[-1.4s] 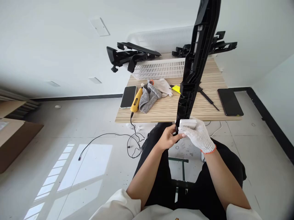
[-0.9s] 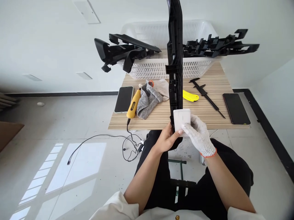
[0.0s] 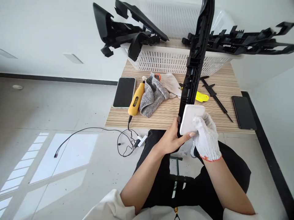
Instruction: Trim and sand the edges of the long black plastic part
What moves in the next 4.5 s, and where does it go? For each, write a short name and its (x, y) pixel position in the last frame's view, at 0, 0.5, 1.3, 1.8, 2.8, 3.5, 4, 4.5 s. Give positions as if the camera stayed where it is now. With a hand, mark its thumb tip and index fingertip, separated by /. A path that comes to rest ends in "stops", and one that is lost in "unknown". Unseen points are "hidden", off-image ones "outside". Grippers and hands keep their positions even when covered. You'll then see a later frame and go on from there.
long black plastic part: (194, 66) (198, 76) (217, 84) (211, 83) (198, 73) (205, 87) (206, 87) (207, 79)
white sanding block: (192, 119) (191, 130) (201, 145) (199, 144) (188, 143) (194, 148) (194, 144) (195, 138)
left hand: (192, 134)/(187, 121) (192, 143)/(188, 130) (194, 154)/(193, 138) (193, 153)/(192, 136) (187, 151)/(184, 134) (192, 155)/(188, 142) (192, 152)/(188, 140) (190, 146)/(187, 138)
right hand: (194, 117)/(196, 120) (193, 128)/(196, 133) (195, 142)/(195, 140) (192, 141)/(192, 137) (188, 137)/(193, 133) (196, 147)/(201, 144) (197, 142)/(200, 137) (191, 135)/(185, 132)

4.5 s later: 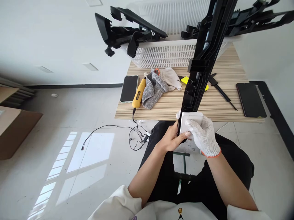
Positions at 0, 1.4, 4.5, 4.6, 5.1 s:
long black plastic part: (201, 66) (198, 67) (179, 76) (178, 77) (177, 73)
white sanding block: (190, 123) (191, 124) hidden (183, 102) (187, 93)
left hand: (187, 132)/(187, 127) (189, 130)/(188, 128) (173, 97)/(176, 101) (172, 98)/(174, 101) (173, 91)/(175, 92)

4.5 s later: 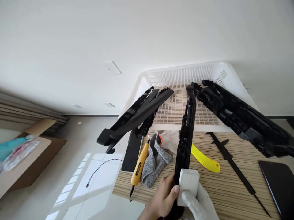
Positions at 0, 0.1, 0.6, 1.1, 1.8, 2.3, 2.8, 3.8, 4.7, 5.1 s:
long black plastic part: (185, 141) (183, 141) (181, 147) (190, 156) (187, 160) (186, 159) (182, 158) (173, 158) (183, 165) (184, 163)
white sanding block: hidden (190, 187) (193, 181) (196, 184) (200, 189) (201, 182) hidden hidden (190, 184) (188, 183)
left hand: (177, 185)/(182, 174) (176, 182)/(180, 171) (176, 184)/(180, 165) (181, 190)/(189, 179) (178, 191)/(187, 188) (178, 189)/(188, 176) (177, 185)/(186, 176) (183, 193)/(182, 177) (183, 198)/(186, 175) (182, 198)/(185, 171)

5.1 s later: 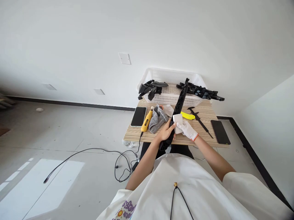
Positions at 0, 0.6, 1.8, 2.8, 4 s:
white sanding block: (178, 123) (178, 121) (179, 118) (183, 107) (179, 112)
right hand: (175, 124)/(175, 126) (175, 121)/(177, 119) (182, 114)/(186, 108) (179, 112)/(182, 110) (179, 106)/(183, 108)

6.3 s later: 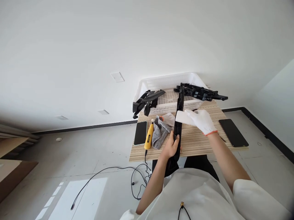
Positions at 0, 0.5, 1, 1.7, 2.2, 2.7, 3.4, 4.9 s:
long black plastic part: (178, 123) (179, 124) (177, 123) (178, 124) (176, 119) (176, 118) (176, 118) (172, 118)
white sanding block: (185, 118) (191, 120) (189, 126) (196, 127) (204, 120) (177, 112) (183, 107) (169, 114)
left hand: (179, 135)/(177, 132) (179, 135)/(179, 134) (178, 136)/(178, 135) (178, 136)/(177, 134) (177, 134)/(176, 133) (179, 132)/(177, 126) (175, 133)/(175, 126) (173, 131)/(174, 126)
right hand: (187, 112)/(190, 119) (191, 113)/(195, 121) (188, 129)/(191, 126) (197, 129)/(198, 128) (203, 119)/(205, 123) (178, 110)/(181, 112) (181, 106)/(184, 108) (174, 110)/(177, 111)

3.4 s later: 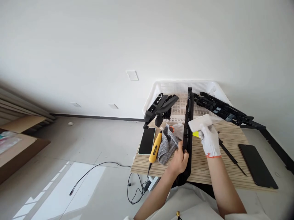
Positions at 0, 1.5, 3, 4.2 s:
white sanding block: (200, 123) (182, 127) (195, 126) hidden
right hand: (199, 122)/(201, 125) (189, 125)/(191, 126) (197, 128)/(197, 131) unknown

